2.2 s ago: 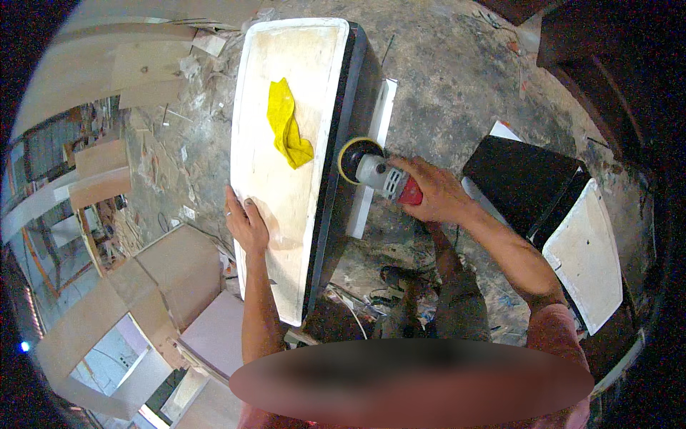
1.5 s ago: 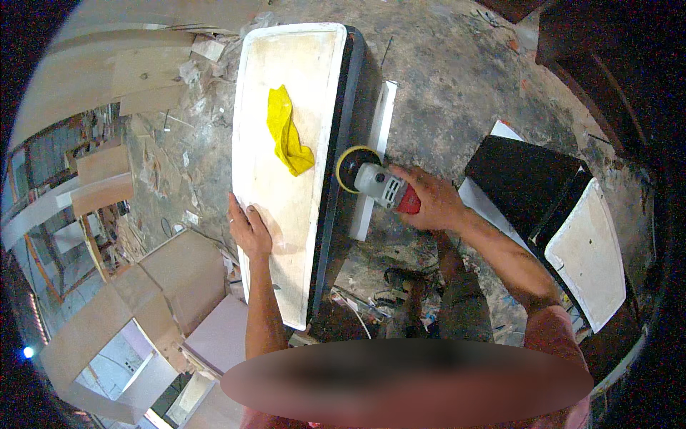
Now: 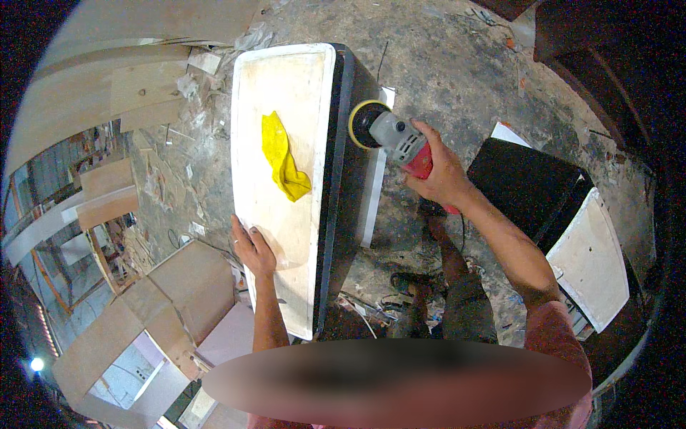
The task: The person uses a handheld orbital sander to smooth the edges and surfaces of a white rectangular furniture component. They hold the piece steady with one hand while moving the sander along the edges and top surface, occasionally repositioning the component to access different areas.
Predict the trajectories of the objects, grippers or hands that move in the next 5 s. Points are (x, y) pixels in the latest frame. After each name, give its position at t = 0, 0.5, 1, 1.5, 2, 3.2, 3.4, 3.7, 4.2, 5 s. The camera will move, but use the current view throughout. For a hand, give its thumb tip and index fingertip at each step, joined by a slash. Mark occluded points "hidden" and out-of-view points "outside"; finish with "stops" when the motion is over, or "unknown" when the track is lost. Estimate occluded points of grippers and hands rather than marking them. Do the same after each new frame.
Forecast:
red and grey sander with yellow disc: (405, 145) (386, 186) (396, 145) (411, 104) (392, 163) (399, 139) (390, 171) (390, 184) (392, 202) (375, 260)
right hand: (408, 175)/(415, 121) (402, 215)/(394, 160) (408, 175)/(408, 116) (411, 128)/(424, 71) (407, 189)/(403, 131) (414, 170)/(406, 114) (410, 198)/(397, 145) (406, 211)/(397, 158) (407, 223)/(396, 178) (398, 281)/(379, 241)

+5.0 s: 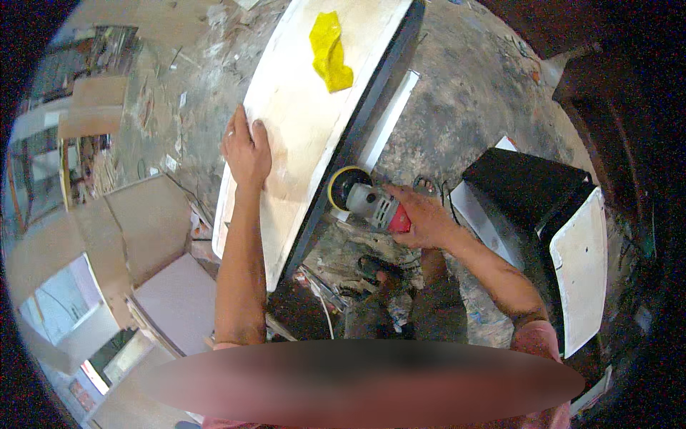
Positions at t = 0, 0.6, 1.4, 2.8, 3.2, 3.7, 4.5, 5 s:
red and grey sander with yellow disc: (376, 207) (378, 227) (345, 276) (466, 133) (462, 106) (440, 95) (443, 79) (446, 76)
left hand: (257, 123)/(239, 109) (250, 185)/(230, 161) (259, 175)/(236, 151) (241, 181)/(234, 175) (286, 46)/(270, 34) (296, 38)/(277, 21) (293, 44)/(274, 27) (295, 46)/(276, 28)
right hand: (395, 238)/(387, 186) (391, 251)/(387, 205) (363, 294)/(349, 262) (450, 139)/(487, 107) (446, 113)/(481, 81) (425, 103)/(460, 80) (427, 88)/(458, 66) (435, 82)/(458, 65)

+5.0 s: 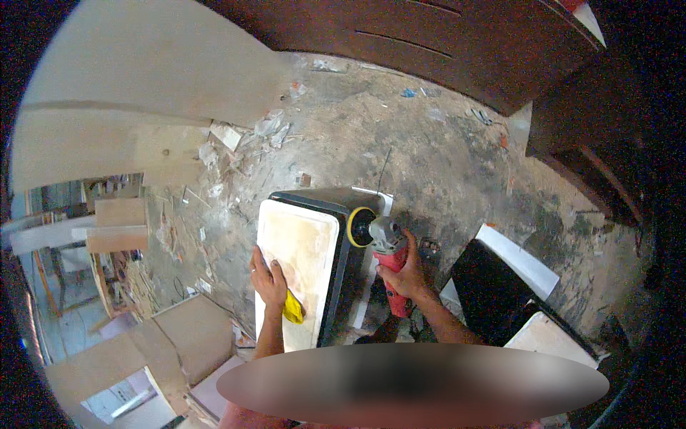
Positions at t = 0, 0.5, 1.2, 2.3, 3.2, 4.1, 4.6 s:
red and grey sander with yellow disc: (390, 255) (398, 244) (400, 204) (407, 217) (416, 240) (419, 296) (491, 273)
left hand: (274, 263)/(255, 247) (278, 263)/(258, 249) (280, 265)/(260, 250) (279, 264)/(258, 249) (278, 262)/(259, 248) (270, 255)/(251, 241) (357, 248)/(344, 217)
right hand: (380, 270)/(403, 232) (387, 257)/(404, 215) (393, 218)/(399, 173) (405, 236)/(404, 186) (411, 255)/(417, 204) (406, 314)/(436, 273) (482, 278)/(506, 244)

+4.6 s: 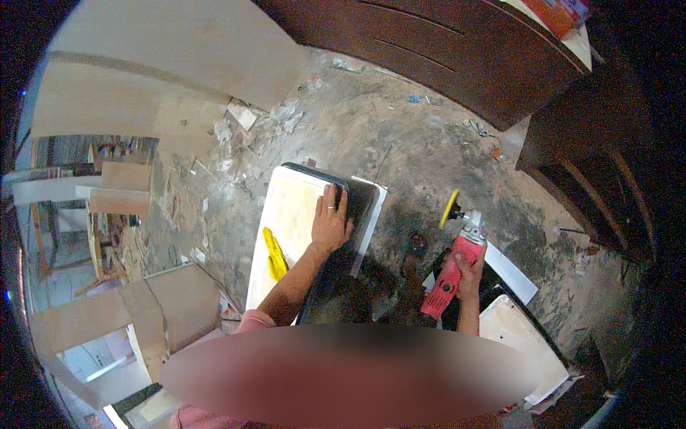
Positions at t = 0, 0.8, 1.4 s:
red and grey sander with yellow disc: (463, 254) (437, 176) (403, 129)
left hand: (349, 218)/(341, 190) (296, 173)/(294, 174) (282, 183)/(284, 188)
right hand: (453, 256)/(479, 232) (428, 177)/(441, 152) (402, 142)/(393, 107)

